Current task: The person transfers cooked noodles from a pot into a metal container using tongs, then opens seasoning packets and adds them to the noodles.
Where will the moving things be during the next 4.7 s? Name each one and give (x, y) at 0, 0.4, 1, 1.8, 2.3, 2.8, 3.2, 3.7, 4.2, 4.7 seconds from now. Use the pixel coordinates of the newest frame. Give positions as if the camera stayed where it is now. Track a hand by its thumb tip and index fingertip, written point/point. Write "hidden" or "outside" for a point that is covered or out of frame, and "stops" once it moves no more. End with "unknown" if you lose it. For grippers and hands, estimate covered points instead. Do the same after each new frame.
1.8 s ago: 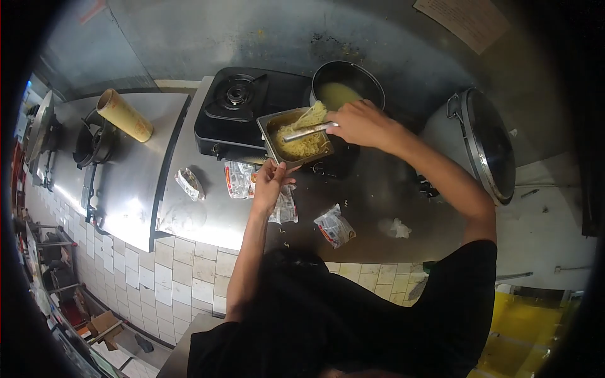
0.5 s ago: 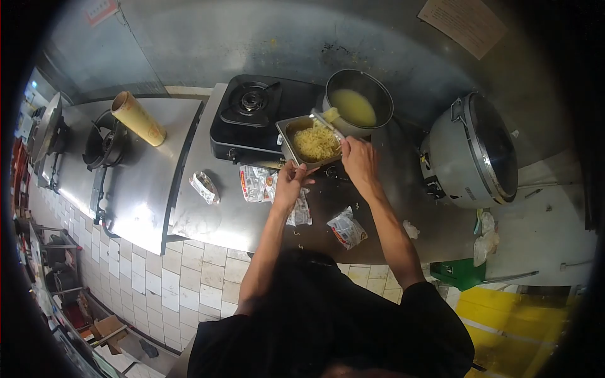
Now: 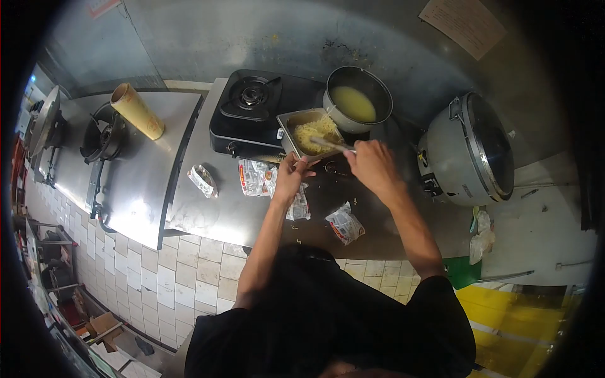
metal tongs: (333, 145) (339, 124) (359, 125) (367, 114) (357, 102) (350, 98) (326, 132) (337, 130) (325, 146) (337, 148)
cooked yellow noodles: (316, 135) (317, 137) (314, 138) (313, 134) (314, 133) (313, 135) (312, 138) (311, 141) (307, 143) (306, 144)
left hand: (305, 156)/(310, 158) (306, 158)/(310, 159) (301, 158)/(305, 159) (296, 160)/(298, 162) (296, 157)/(299, 161) (295, 158)/(296, 164) (295, 158)/(297, 162) (293, 161)/(294, 165) stops
right hand: (347, 152)/(358, 155) (350, 132)/(356, 138) (378, 131)/(386, 134) (373, 110)/(381, 108) (371, 100)/(377, 105) (371, 98)/(375, 104) (344, 132)/(353, 129) (354, 139)/(354, 138) (336, 158)/(340, 159) (344, 155)/(345, 158)

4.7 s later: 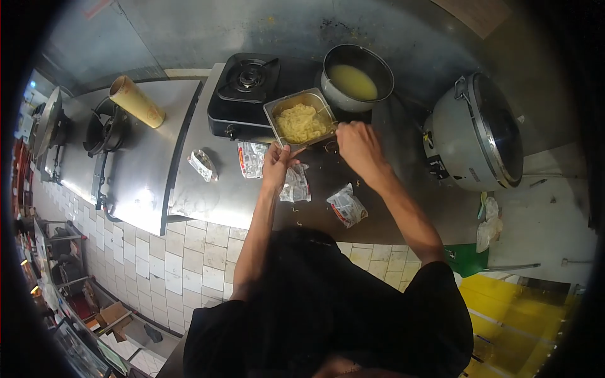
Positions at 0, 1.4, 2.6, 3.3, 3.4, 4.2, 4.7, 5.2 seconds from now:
square metal container: (301, 119) (301, 119) (298, 119) (299, 120) (299, 120) (243, 199) stops
metal tongs: (331, 126) (337, 124) (261, 195) stops
cooked yellow noodles: (302, 123) (299, 124) (296, 122) (296, 122) (296, 122) (241, 199) stops
left hand: (287, 144)/(289, 148) (286, 146)/(288, 145) (281, 144)/(280, 145) (280, 143)/(280, 144) (280, 143)/(280, 144) (233, 238)/(229, 226) (220, 241)/(228, 250) (206, 170)/(190, 163)
right hand: (339, 133)/(340, 136) (349, 128)/(355, 132) (366, 113)/(363, 107) (333, 99)/(324, 94) (342, 105)/(336, 103) (258, 174)/(265, 180) (294, 151)/(293, 152) (296, 192)/(299, 176)

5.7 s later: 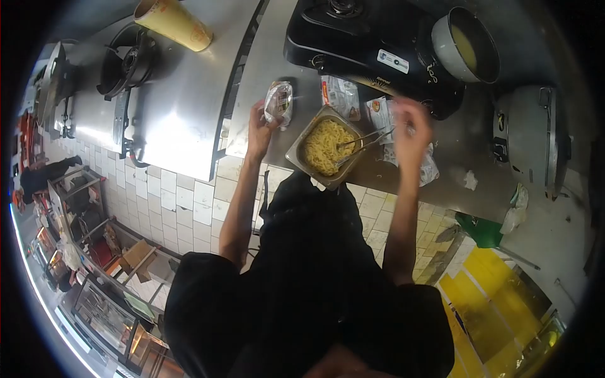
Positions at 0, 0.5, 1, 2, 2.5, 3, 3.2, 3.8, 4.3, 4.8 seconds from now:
white instant noodle packet: (278, 104) (272, 106) (264, 113) (251, 122) stops
white instant noodle packet: (339, 96) (339, 96) (339, 96) (339, 96) (326, 90) (318, 83) (314, 81) (263, 63) (276, 75) (276, 75)
white instant noodle packet: (391, 153) (391, 153) (391, 153) (391, 153) (391, 153) (391, 153) (391, 153) (391, 153) (391, 153) (412, 142)
foil seasoning sachets: hidden hidden (275, 107) (289, 114) stops
foil seasoning sachets: hidden hidden hidden hidden hidden (325, 91) (318, 89) (298, 85) (296, 101) (296, 101)
left hand: (281, 120)/(267, 99) (257, 111)/(265, 104) (246, 104)/(252, 101) (309, 81)/(303, 85) (319, 93)/(317, 90) (312, 88)/(318, 84) (305, 83)/(312, 78) (258, 68)/(249, 67) (273, 79)/(239, 71) (418, 166)/(409, 141)
right hand: (396, 113)/(395, 109) (274, 114)/(274, 87) (283, 118)/(272, 104) (360, 93)/(368, 92) (339, 98)/(343, 85) (331, 95)/(326, 83) (322, 93)/(322, 85) (298, 85)/(302, 75) (397, 100)/(398, 96) (422, 140)/(424, 140)

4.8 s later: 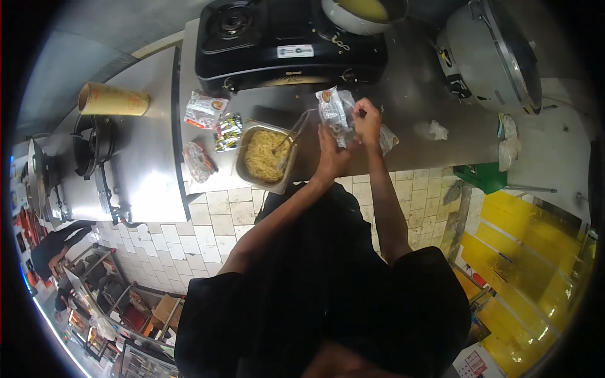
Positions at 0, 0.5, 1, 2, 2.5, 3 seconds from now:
white instant noodle packet: (341, 118) (369, 131) (356, 132) (327, 129) (327, 129) hidden
foil seasoning sachets: hidden (376, 128) (365, 142) (318, 145) hidden hidden
left hand: (354, 139)/(333, 118) (354, 118)/(363, 127) (354, 126)/(348, 122) (308, 212)/(307, 207) (256, 281)/(265, 271) (209, 285)/(213, 284)
right hand: (352, 112)/(354, 110) (374, 137)/(379, 118) (364, 142)/(367, 130) (324, 144)/(318, 135) (297, 217)/(297, 214) (185, 234)/(189, 234)

